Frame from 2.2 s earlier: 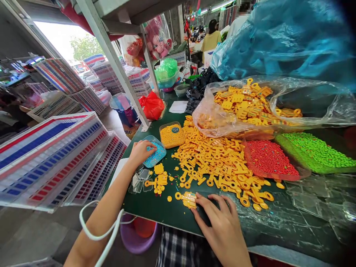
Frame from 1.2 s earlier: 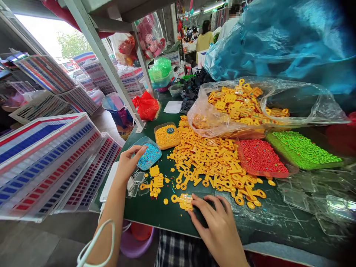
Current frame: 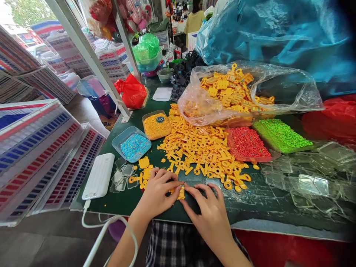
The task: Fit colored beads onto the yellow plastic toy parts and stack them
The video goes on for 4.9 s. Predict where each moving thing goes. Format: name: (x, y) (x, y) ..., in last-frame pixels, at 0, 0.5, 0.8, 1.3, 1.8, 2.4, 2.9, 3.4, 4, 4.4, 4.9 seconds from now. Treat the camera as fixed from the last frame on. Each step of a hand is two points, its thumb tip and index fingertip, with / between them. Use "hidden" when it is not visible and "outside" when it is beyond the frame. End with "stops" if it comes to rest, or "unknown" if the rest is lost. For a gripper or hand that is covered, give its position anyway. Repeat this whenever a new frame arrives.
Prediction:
left hand: (180, 184)/(188, 184) (164, 147)/(166, 148) (163, 128)/(160, 130) (166, 134)/(161, 134) (174, 157)/(173, 159) (181, 191)/(184, 189) (174, 183)/(178, 183) (182, 190)/(182, 189) (174, 182)/(174, 184) (179, 187)/(178, 191) (178, 185)/(179, 183)

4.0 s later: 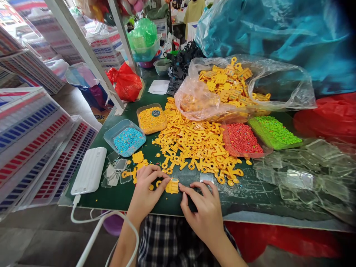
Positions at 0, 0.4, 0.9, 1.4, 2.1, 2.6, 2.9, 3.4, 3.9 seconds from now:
left hand: (168, 176)/(168, 179) (173, 182)/(172, 186) (172, 179)/(173, 178) (168, 177)/(172, 176) (170, 177)/(174, 174) (173, 184)/(177, 188) (171, 185)/(176, 189) (167, 184)/(172, 188) (170, 185)/(175, 188)
right hand: (185, 192)/(179, 188) (184, 192)/(177, 189) (184, 192)/(177, 189) (184, 192)/(178, 189) (183, 193)/(177, 190) (178, 189)/(178, 182) stops

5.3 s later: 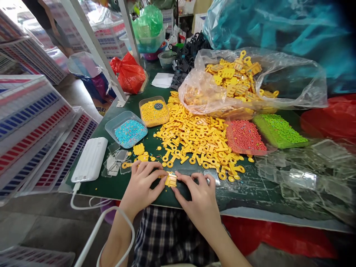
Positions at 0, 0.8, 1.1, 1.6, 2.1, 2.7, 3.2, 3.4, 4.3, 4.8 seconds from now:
left hand: (165, 174)/(167, 177) (165, 173)/(166, 178) (164, 169)/(165, 171) (152, 108)/(147, 112) (256, 133)/(248, 132) (253, 139)/(246, 137) (192, 153)/(187, 153) (171, 173)/(170, 174) (169, 177)/(172, 175) (164, 173)/(169, 170)
right hand: (176, 182)/(176, 175) (176, 184)/(175, 176) (176, 183)/(176, 176) (174, 184)/(177, 175) (175, 186)/(176, 176) (175, 186)/(177, 183) (174, 186)/(176, 178) stops

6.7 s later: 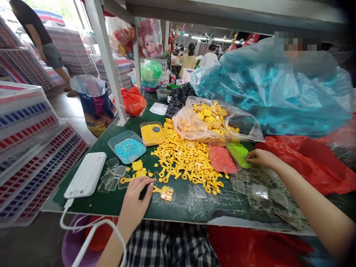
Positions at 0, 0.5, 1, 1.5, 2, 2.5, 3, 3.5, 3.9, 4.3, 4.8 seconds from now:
left hand: (152, 184)/(156, 181) (155, 187)/(159, 183) (161, 191)/(165, 185) (161, 191)/(165, 186) (160, 188)/(164, 184) (158, 188)/(162, 189) (161, 188)/(164, 189) (160, 187)/(162, 187) (159, 186)/(161, 186) stops
right hand: (245, 143)/(246, 148) (222, 172)/(222, 170) (169, 195)/(170, 198) (170, 193)/(169, 194) (171, 193)/(168, 192) (175, 189)/(171, 188) (176, 188)/(171, 188) (168, 194)/(163, 193) (176, 187)/(169, 185) (253, 147)/(246, 154) (245, 175)/(252, 181)

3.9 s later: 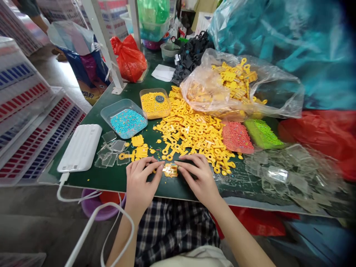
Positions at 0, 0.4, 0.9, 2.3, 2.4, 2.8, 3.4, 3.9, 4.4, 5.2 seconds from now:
clear plastic cover: hidden hidden hidden (181, 174) (181, 172) (177, 168) (176, 170) (171, 169) stops
left hand: (160, 165)/(163, 164) (161, 166)/(161, 163) (159, 167)/(160, 164) (180, 174)/(177, 177) (183, 173)/(178, 178) (177, 175)/(178, 161) (176, 179)/(177, 163) (169, 175)/(170, 163) (168, 174)/(171, 161) (171, 179)/(169, 166)
right hand: (180, 168)/(172, 165) (292, 123)/(273, 131) (264, 156)/(270, 163) (183, 173)/(178, 173) (182, 173)/(180, 176) (182, 166)/(181, 170) (178, 167)/(182, 165) (179, 174)/(176, 160) (178, 174)/(175, 164) (176, 175)/(176, 168)

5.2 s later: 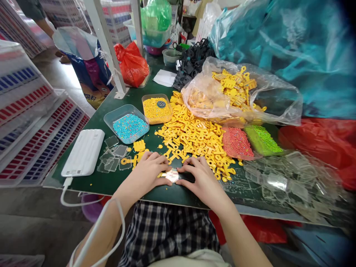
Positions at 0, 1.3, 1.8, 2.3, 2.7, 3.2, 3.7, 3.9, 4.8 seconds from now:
yellow plastic toy part with ring handle: (170, 175) (185, 207) (179, 205) (178, 208) (177, 209) (176, 212) (180, 217) (179, 217) (175, 222)
clear plastic cover: (172, 175) (187, 211) (181, 208) (180, 211) (178, 213) (177, 215) (181, 221) (181, 222) (177, 227)
left hand: (173, 184)/(170, 172) (172, 216)/(175, 218) (164, 213)/(167, 219) (164, 213)/(167, 221) (162, 213)/(164, 223) (161, 215)/(162, 227) (155, 212)/(156, 223) (156, 220)/(155, 227) (166, 237)/(165, 237)
right hand: (178, 181)/(178, 173) (185, 209)/(189, 216) (179, 207)/(185, 216) (177, 211)/(184, 220) (175, 214)/(180, 221) (173, 215)/(179, 224) (177, 221)/(185, 231) (179, 221)/(183, 229) (176, 226)/(181, 234)

